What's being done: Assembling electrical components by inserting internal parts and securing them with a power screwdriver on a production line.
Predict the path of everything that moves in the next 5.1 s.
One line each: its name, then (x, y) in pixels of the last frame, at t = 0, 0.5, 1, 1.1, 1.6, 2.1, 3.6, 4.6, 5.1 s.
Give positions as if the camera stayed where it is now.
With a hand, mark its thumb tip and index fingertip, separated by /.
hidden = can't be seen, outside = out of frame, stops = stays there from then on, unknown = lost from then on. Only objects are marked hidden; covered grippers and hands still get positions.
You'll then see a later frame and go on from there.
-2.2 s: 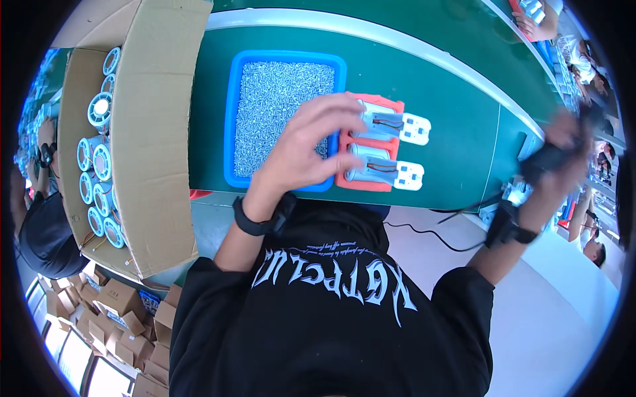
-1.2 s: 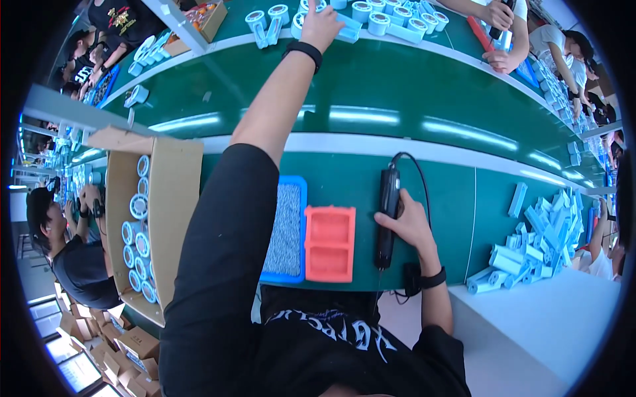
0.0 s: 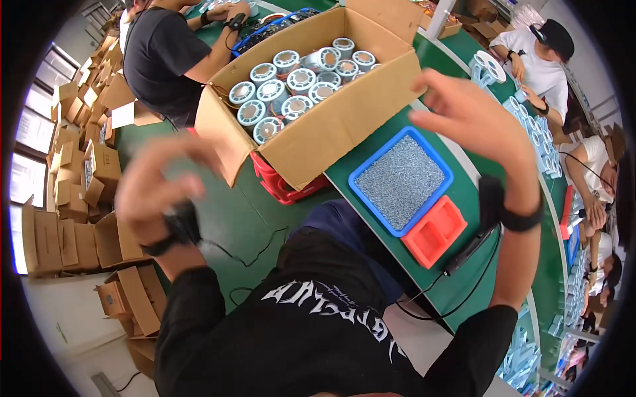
light blue cylindrical housing with wires: hidden hidden hidden (272, 31) (435, 245) (430, 239) stops
light blue cylindrical housing with wires: hidden (326, 96) (391, 30) (468, 70) (458, 220) (446, 216) (455, 218) stops
long light blue plastic handle: hidden hidden hidden hidden hidden hidden hidden (507, 267) (477, 266)
left hand: (198, 191)/(223, 158) (319, 62)/(345, 60) outside (262, 44)/(272, 5) (416, 260)/(439, 241) (410, 252)/(431, 231) (402, 247)/(426, 223) (435, 216)/(447, 203) (441, 220)/(449, 221)
right hand: (419, 116)/(418, 90) (330, 102)/(337, 94) (402, 54)/(381, 5) (475, 107)/(463, 44) (443, 235)/(449, 209) (435, 231)/(440, 203) (491, 345)/(499, 334) (506, 261)/(509, 258) (473, 257)/(487, 254)

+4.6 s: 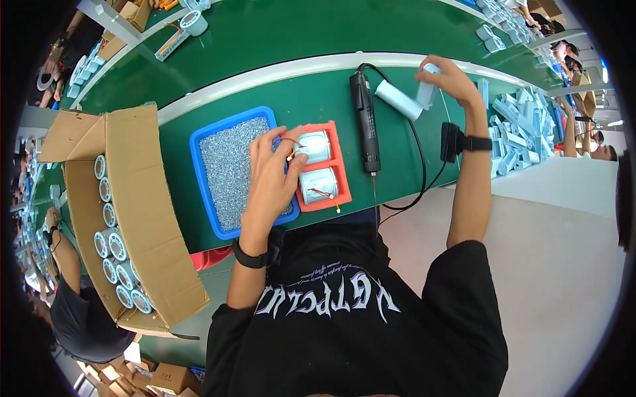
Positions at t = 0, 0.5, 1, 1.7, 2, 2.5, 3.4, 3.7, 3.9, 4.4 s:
long light blue plastic handle: (427, 86) (396, 129) (403, 130) (366, 123) (345, 134) (326, 126) (314, 147) (312, 145) (317, 143) (329, 140)
left hand: (302, 157)/(297, 131) (310, 153)/(318, 143) (318, 151)/(326, 139) (327, 154)/(332, 140) (321, 156)/(328, 146) (314, 157)/(304, 133) (320, 163)/(308, 136) stops
right hand: (420, 84)/(419, 76) (383, 129)/(392, 110) (393, 146)/(398, 125) (379, 145)/(393, 100) (367, 161)/(371, 116) (335, 143)/(337, 113) (330, 155)/(315, 135) (332, 152)/(317, 135) (330, 154)/(319, 135) (330, 157)/(321, 133)

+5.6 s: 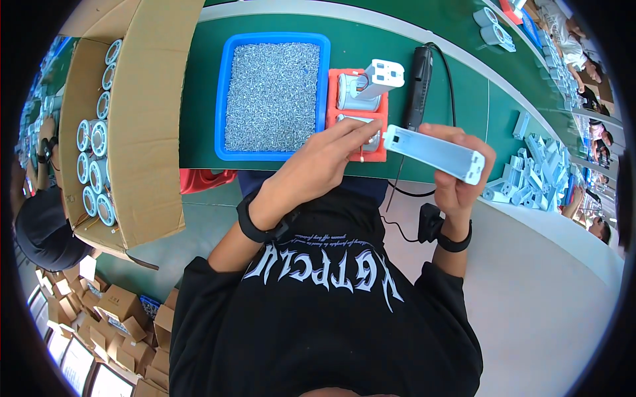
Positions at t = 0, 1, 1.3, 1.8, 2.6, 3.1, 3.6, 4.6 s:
black electric screwdriver: (418, 91) (418, 91) (418, 91) (418, 91) (418, 91) (420, 96) (575, 184) (558, 167)
light blue cylindrical housing with wires: (366, 135) (361, 132) (353, 137) (345, 135) (341, 135) (351, 122) (350, 115) (350, 115)
long light blue plastic handle: (433, 154) (402, 155) (377, 144) (359, 135) (357, 129) (373, 122) stops
left hand: (355, 151)/(379, 131) (353, 150)/(360, 131) (350, 153)/(351, 119) (348, 151)/(350, 119) (351, 152)/(354, 116) (345, 141)/(354, 108) (298, 120)/(298, 114) (360, 134)/(364, 128)
right hand: (431, 178)/(455, 139) (391, 172)/(411, 137) (365, 151)/(367, 127) (366, 148)/(361, 126) (364, 144)/(355, 122) (414, 95)/(435, 88) (612, 213)/(614, 164) (609, 261)/(611, 197)

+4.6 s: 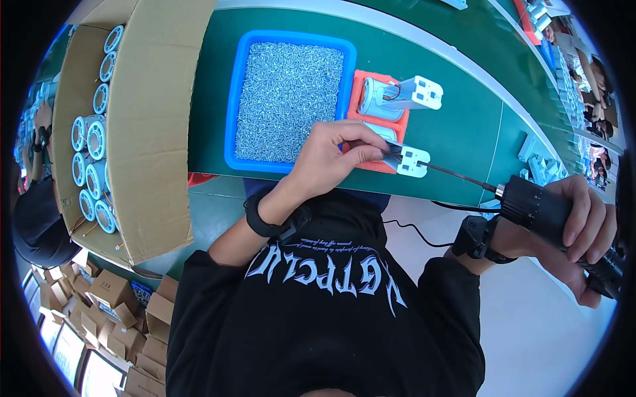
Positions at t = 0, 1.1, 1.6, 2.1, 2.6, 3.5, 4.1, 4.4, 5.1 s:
black electric screwdriver: (561, 226) (534, 243) (527, 245) (526, 231) (524, 222) (550, 220) (543, 227) (533, 226) (525, 218)
left hand: (378, 155)/(384, 149) (317, 144)/(321, 136) (326, 136)/(333, 127) (366, 149)/(376, 144) (370, 148)/(373, 141) (372, 149)/(379, 144) (353, 137)/(362, 131) (320, 140)/(320, 135) (354, 135)/(356, 130)
right hand: (586, 312)/(600, 260) (544, 346)/(563, 295) (530, 349)/(551, 293) (525, 288)/(540, 273) (534, 321)/(540, 263) (579, 308)/(579, 258) (569, 319)/(574, 270) (545, 334)/(557, 276) (541, 333)/(550, 267)

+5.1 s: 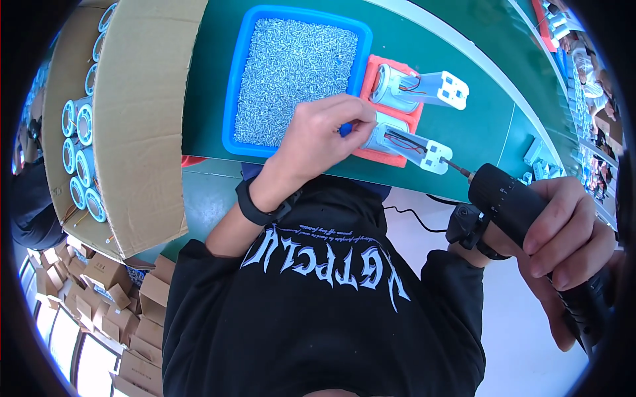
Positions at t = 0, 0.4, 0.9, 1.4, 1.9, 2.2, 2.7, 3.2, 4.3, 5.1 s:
black electric screwdriver: (540, 238) (540, 227) (560, 238) (559, 238) (545, 243) (552, 240) (555, 236) (545, 251) (527, 261) (603, 258)
left hand: (365, 123)/(367, 119) (377, 132)/(381, 124) (377, 133)/(386, 125) (386, 149)/(395, 140) (327, 129)/(333, 112) (371, 148)/(384, 128) (382, 150)/(385, 139) (368, 141)/(374, 121) (372, 130)/(377, 124) (383, 116)/(396, 110)
right hand: (537, 352)/(557, 293) (547, 341)/(578, 282) (577, 324)/(603, 280) (581, 324)/(602, 283) (551, 338)/(565, 291) (564, 337)/(577, 292) (577, 324)/(589, 282) (553, 346)/(577, 303) (524, 352)/(569, 337) unknown

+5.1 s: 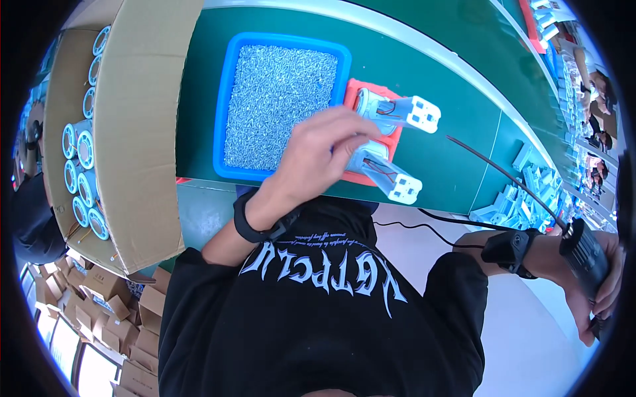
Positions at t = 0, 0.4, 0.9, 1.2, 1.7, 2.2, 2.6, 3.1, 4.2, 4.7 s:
black electric screwdriver: (590, 266) (580, 219) (573, 205) (568, 207) (558, 220) (546, 210) (544, 203) (546, 180) (563, 192) (542, 209)
left hand: (363, 138)/(374, 131) (383, 114)/(397, 103) (384, 118)/(398, 111) (385, 120)/(397, 114) (379, 120)/(395, 117) (374, 111)/(381, 102) (378, 120)/(386, 107) (375, 120)/(382, 109) (376, 121)/(388, 113) (320, 130)/(321, 120)

